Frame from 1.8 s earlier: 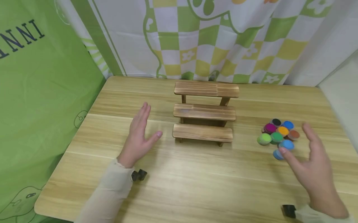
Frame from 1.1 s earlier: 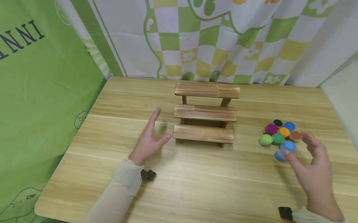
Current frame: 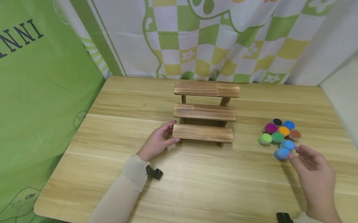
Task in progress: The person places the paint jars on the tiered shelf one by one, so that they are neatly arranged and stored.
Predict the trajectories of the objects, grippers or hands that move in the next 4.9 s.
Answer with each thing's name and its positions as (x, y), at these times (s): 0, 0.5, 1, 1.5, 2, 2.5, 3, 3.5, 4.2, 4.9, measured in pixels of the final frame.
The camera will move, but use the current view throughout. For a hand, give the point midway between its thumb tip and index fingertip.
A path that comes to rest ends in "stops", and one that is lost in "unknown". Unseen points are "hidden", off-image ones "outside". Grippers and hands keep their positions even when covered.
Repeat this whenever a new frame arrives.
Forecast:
light blue paint jar: (282, 154) (282, 154) (282, 153) (282, 154) (282, 154) (282, 154) (282, 154) (282, 154) (283, 150) (268, 135)
right hand: (295, 149) (292, 151) (286, 153) (283, 154) (283, 154) (284, 154) (283, 154) (283, 154) (284, 149) (270, 135)

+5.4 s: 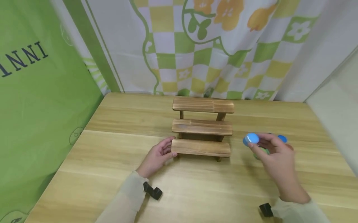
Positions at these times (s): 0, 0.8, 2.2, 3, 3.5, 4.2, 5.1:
light blue paint jar: (251, 139) (225, 124) (194, 104) (185, 101) (182, 100) stops
right hand: (253, 140) (228, 124) (196, 105) (187, 101) (183, 100) (188, 102) (211, 110)

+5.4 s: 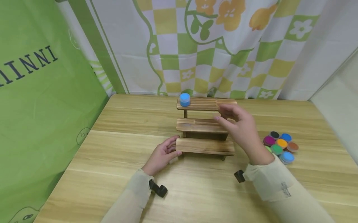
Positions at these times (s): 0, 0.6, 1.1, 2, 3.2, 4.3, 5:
right hand: (219, 113) (229, 122) (239, 128) (255, 136) (270, 141) (284, 144) (288, 147)

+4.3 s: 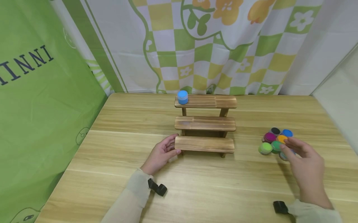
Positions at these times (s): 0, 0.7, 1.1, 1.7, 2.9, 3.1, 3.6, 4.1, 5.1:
light blue paint jar: (286, 154) (286, 154) (286, 154) (287, 154) (290, 153) (291, 152) (292, 149) (285, 143) (265, 128)
right hand: (284, 141) (289, 144) (289, 147) (288, 149) (289, 151) (289, 150) (289, 147) (285, 141) (265, 127)

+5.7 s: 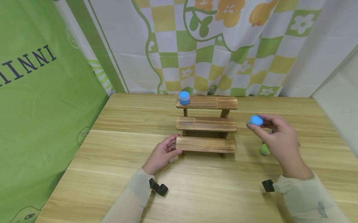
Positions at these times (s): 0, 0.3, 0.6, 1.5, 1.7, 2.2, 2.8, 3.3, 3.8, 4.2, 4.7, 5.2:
light blue paint jar: (255, 121) (251, 118) (247, 116) (232, 106) (229, 103) (220, 100) (213, 98) (209, 97) stops
right hand: (254, 121) (250, 118) (246, 117) (231, 106) (229, 104) (220, 100) (213, 98) (210, 97) (210, 97) (211, 97) (219, 100) (229, 103)

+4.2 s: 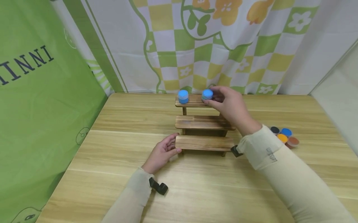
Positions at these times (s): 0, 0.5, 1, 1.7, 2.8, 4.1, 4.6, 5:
right hand: (209, 96) (217, 98) (227, 101) (237, 109) (255, 123) (275, 131) (288, 133) (292, 135)

